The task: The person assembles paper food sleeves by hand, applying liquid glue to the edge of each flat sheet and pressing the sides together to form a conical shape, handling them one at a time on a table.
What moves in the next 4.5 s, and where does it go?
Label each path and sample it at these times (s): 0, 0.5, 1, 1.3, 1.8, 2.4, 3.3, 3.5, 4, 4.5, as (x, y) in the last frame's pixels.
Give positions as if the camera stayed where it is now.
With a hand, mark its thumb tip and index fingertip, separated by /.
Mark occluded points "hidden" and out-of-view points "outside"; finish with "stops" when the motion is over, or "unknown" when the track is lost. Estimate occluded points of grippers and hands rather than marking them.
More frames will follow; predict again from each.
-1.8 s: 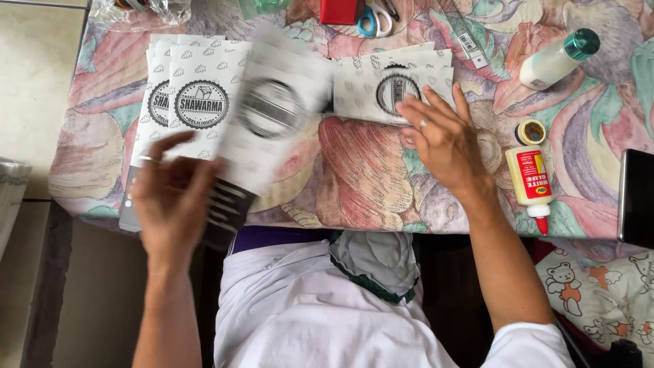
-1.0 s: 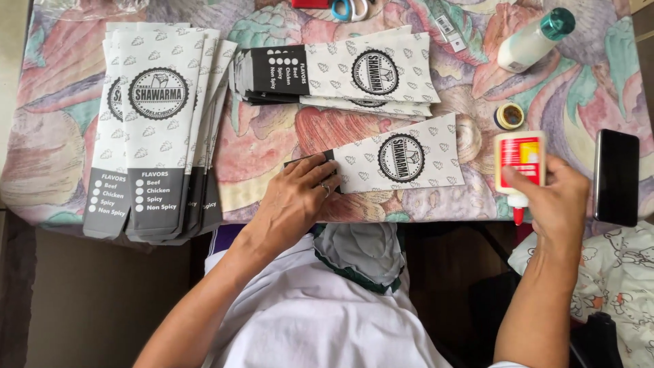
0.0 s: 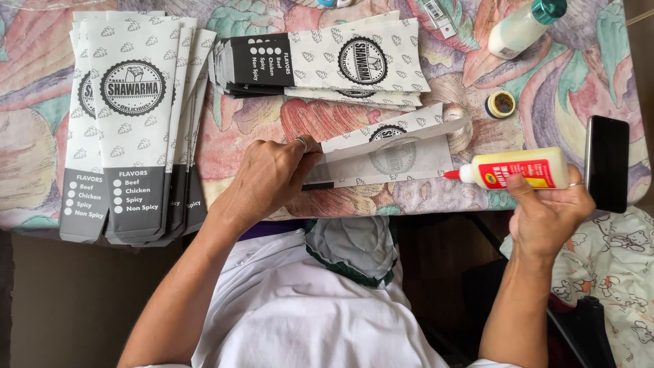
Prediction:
white glue bottle with red label and nozzle: (514, 171) (466, 173) (339, 179) (433, 158) (489, 145) (482, 146) stops
black and white shawarma paper sleeve: (366, 156) (363, 157) (364, 149) (355, 152) (336, 162) stops
left hand: (316, 152)/(306, 158) (313, 150)/(305, 156) (311, 148)/(310, 152) (313, 152)/(305, 170) (282, 183)/(284, 169) (262, 183)/(271, 184) (284, 204)/(293, 188) (291, 208)/(298, 187) (303, 181)/(291, 179) (277, 168)/(276, 158)
right hand: (508, 176)/(537, 168) (465, 179)/(491, 167) (339, 189)/(359, 175) (448, 164)/(457, 159) (501, 136)/(516, 125) (399, 189)/(395, 192) (402, 192)/(387, 195) (362, 179)/(358, 171) (355, 195)/(362, 127) (355, 194)/(362, 127)

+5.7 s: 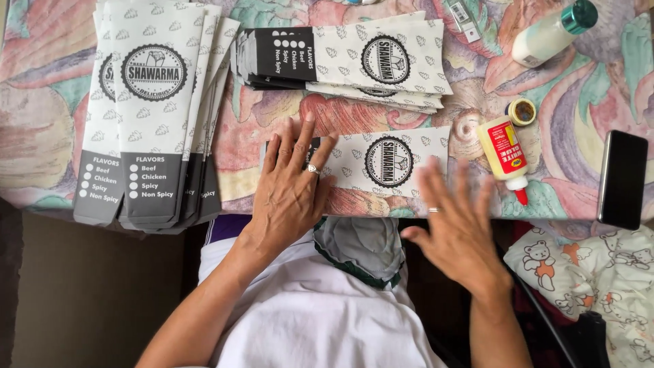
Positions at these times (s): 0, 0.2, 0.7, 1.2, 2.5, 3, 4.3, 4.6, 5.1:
white glue bottle with red label and nozzle: (504, 153) (504, 153) (504, 153) (504, 153) (572, 188) (525, 184) (461, 175) (422, 215) (481, 207)
black and white shawarma paper sleeve: (358, 162) (357, 166) (233, 119) (140, 110) stops
black and white shawarma paper sleeve: (352, 56) (352, 56) (357, 58) (381, 164) (382, 157) (383, 156) (374, 157) stops
left hand: (332, 177)/(333, 136) (337, 209)/(335, 178) (188, 144)/(165, 115) (298, 168)/(308, 158) (333, 165)/(323, 164) (329, 151)/(324, 152) (332, 156)/(324, 153) (340, 178)/(339, 169) (347, 180)/(353, 163)
right hand: (403, 231)/(426, 166) (448, 199)/(473, 153) (388, 106)/(387, 68) (443, 177)/(448, 159) (555, 193)/(590, 183) (514, 187)/(545, 188) (469, 189)/(484, 161) (443, 211)/(421, 177) (498, 204)/(487, 173)

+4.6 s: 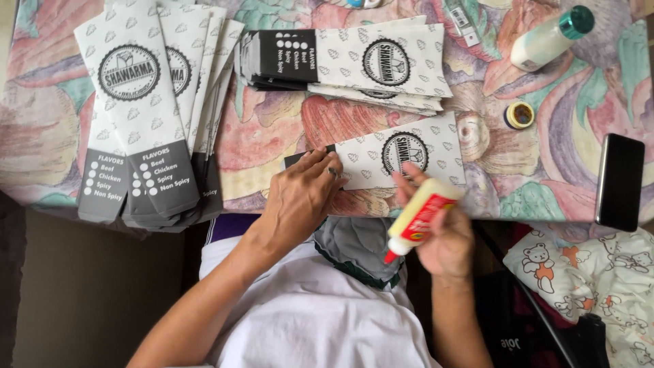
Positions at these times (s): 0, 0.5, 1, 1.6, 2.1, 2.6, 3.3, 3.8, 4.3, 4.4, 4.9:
white glue bottle with red label and nozzle: (422, 216) (479, 209) (403, 196) (517, 166) (519, 163) (519, 163) (573, 186) (495, 183) (496, 185) (471, 184) (350, 184)
black and white shawarma paper sleeve: (374, 162) (375, 162) (370, 178) (349, 188) (157, 105) (162, 102) stops
black and white shawarma paper sleeve: (352, 59) (352, 59) (352, 59) (352, 59) (353, 61) (367, 164) (370, 162) (375, 162) (373, 163) (376, 160) (376, 153)
left hand: (341, 179)/(340, 170) (348, 182)/(354, 165) (336, 198)/(360, 172) (332, 201)/(327, 200) (134, 118)/(106, 109) (319, 180)/(325, 168) (336, 175)/(339, 175) (337, 168)/(329, 170) (334, 164)/(328, 166) (332, 163)/(326, 166) (331, 154)/(326, 159)
right hand: (443, 212)/(421, 179) (496, 207)/(486, 176) (437, 176)/(402, 154) (507, 155)/(531, 138) (396, 108)/(395, 80) (446, 178)/(450, 162) (556, 193)/(579, 179) (475, 191)/(510, 174) (478, 191)/(512, 175) (453, 193)/(482, 177) (338, 197)/(359, 183)

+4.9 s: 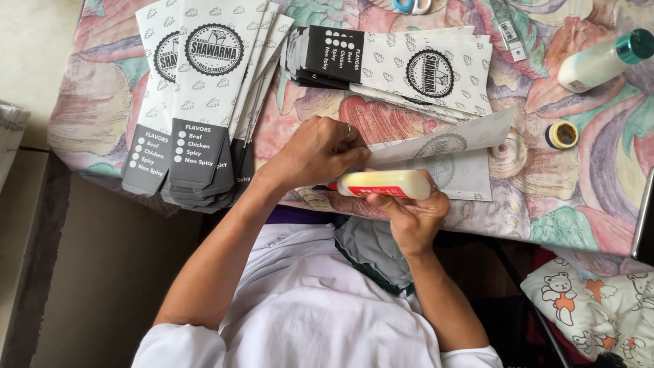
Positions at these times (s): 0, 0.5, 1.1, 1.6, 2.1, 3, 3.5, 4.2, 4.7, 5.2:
white glue bottle with red label and nozzle: (381, 184) (549, 181) (555, 179) (555, 179) (555, 179) (555, 179) (555, 179) (555, 179) (620, 199) (511, 193)
black and white shawarma paper sleeve: (407, 156) (398, 166) (397, 168) (397, 168) (396, 169) (397, 169) (357, 181) (202, 94) stops
black and white shawarma paper sleeve: (395, 64) (395, 64) (395, 64) (395, 64) (395, 64) (395, 64) (395, 64) (395, 164) stops
left hand: (364, 152)/(358, 158) (358, 185)/(367, 176) (329, 192)/(339, 186) (333, 191)/(338, 191) (338, 194)/(353, 193) (368, 230)/(320, 142) (315, 186)/(311, 162) (346, 178)/(355, 161) (365, 174)/(362, 172) (354, 154)/(354, 154)
right hand: (365, 196)/(388, 184) (552, 179)/(575, 169) (469, 199)/(462, 199) (471, 190)/(464, 187) (405, 183)/(410, 138) (424, 203)/(451, 137) (457, 114)/(462, 92) (490, 179)/(500, 167) (584, 203)/(610, 197) (483, 202)/(518, 190)

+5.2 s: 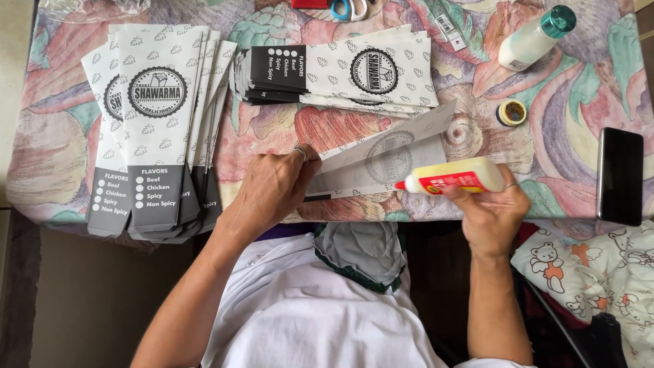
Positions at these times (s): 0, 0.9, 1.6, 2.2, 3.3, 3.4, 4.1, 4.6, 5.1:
white glue bottle with red label and nozzle: (455, 179) (397, 186) (449, 163) (486, 158) stops
black and white shawarma paper sleeve: (360, 167) (361, 160) (353, 168) (356, 172) (357, 172) (357, 170) (355, 172) (349, 182) (188, 122)
left hand: (310, 164)/(311, 163) (307, 162)/(306, 162) (324, 190)/(313, 171) (297, 205)/(301, 206) (302, 202)/(301, 206) (313, 196)/(305, 200) (320, 214)/(258, 165) (334, 220)/(338, 201) (157, 151)/(116, 122)
right hand: (445, 189)/(475, 172) (395, 197)/(418, 181) (459, 170)/(485, 139) (422, 187)/(416, 187) (390, 193)/(394, 129) (391, 194)/(394, 131) (395, 190)/(394, 132) (453, 162)/(427, 140) (376, 114)/(372, 79)

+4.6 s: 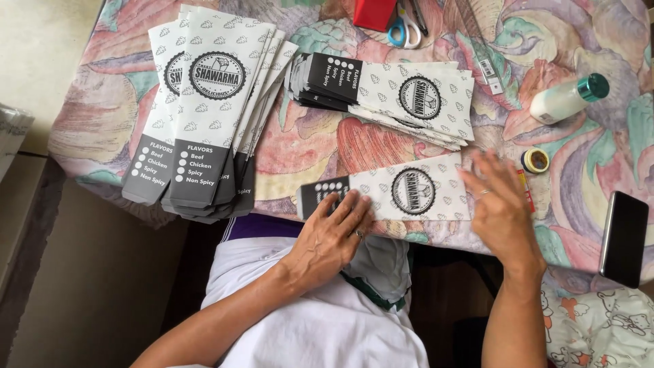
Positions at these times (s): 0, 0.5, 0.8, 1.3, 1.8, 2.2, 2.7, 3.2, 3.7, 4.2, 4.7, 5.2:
white glue bottle with red label and nozzle: (522, 191) (522, 191) (522, 191) (519, 203) (521, 218) (525, 218) (486, 217) (380, 194) (542, 188) (521, 192) stops
black and white shawarma paper sleeve: (381, 194) (246, 109) (209, 110) stops
black and white shawarma paper sleeve: (388, 88) (389, 87) (396, 156) (393, 178) (399, 178) (398, 179) (397, 179) (405, 174) (394, 179) stops
left hand: (363, 227)/(370, 210) (216, 130)/(189, 96) (221, 129)/(214, 110) (354, 190)/(369, 181) (367, 169)/(359, 175) (367, 165)/(357, 169) (362, 167)/(357, 165) (367, 162)/(355, 163) (359, 198)/(358, 185) (328, 196)/(336, 195) (328, 196)/(334, 198) (342, 218)/(356, 200)
right hand: (483, 193)/(463, 169) (418, 136)/(422, 104) (437, 181)/(425, 175) (509, 210)/(541, 182) (511, 223)/(543, 210) (513, 222)/(542, 216) (472, 223)/(502, 216) (371, 205)/(393, 194) (556, 188)/(554, 187) (454, 207)/(452, 210) (448, 207)/(442, 211) (391, 193)/(394, 160)

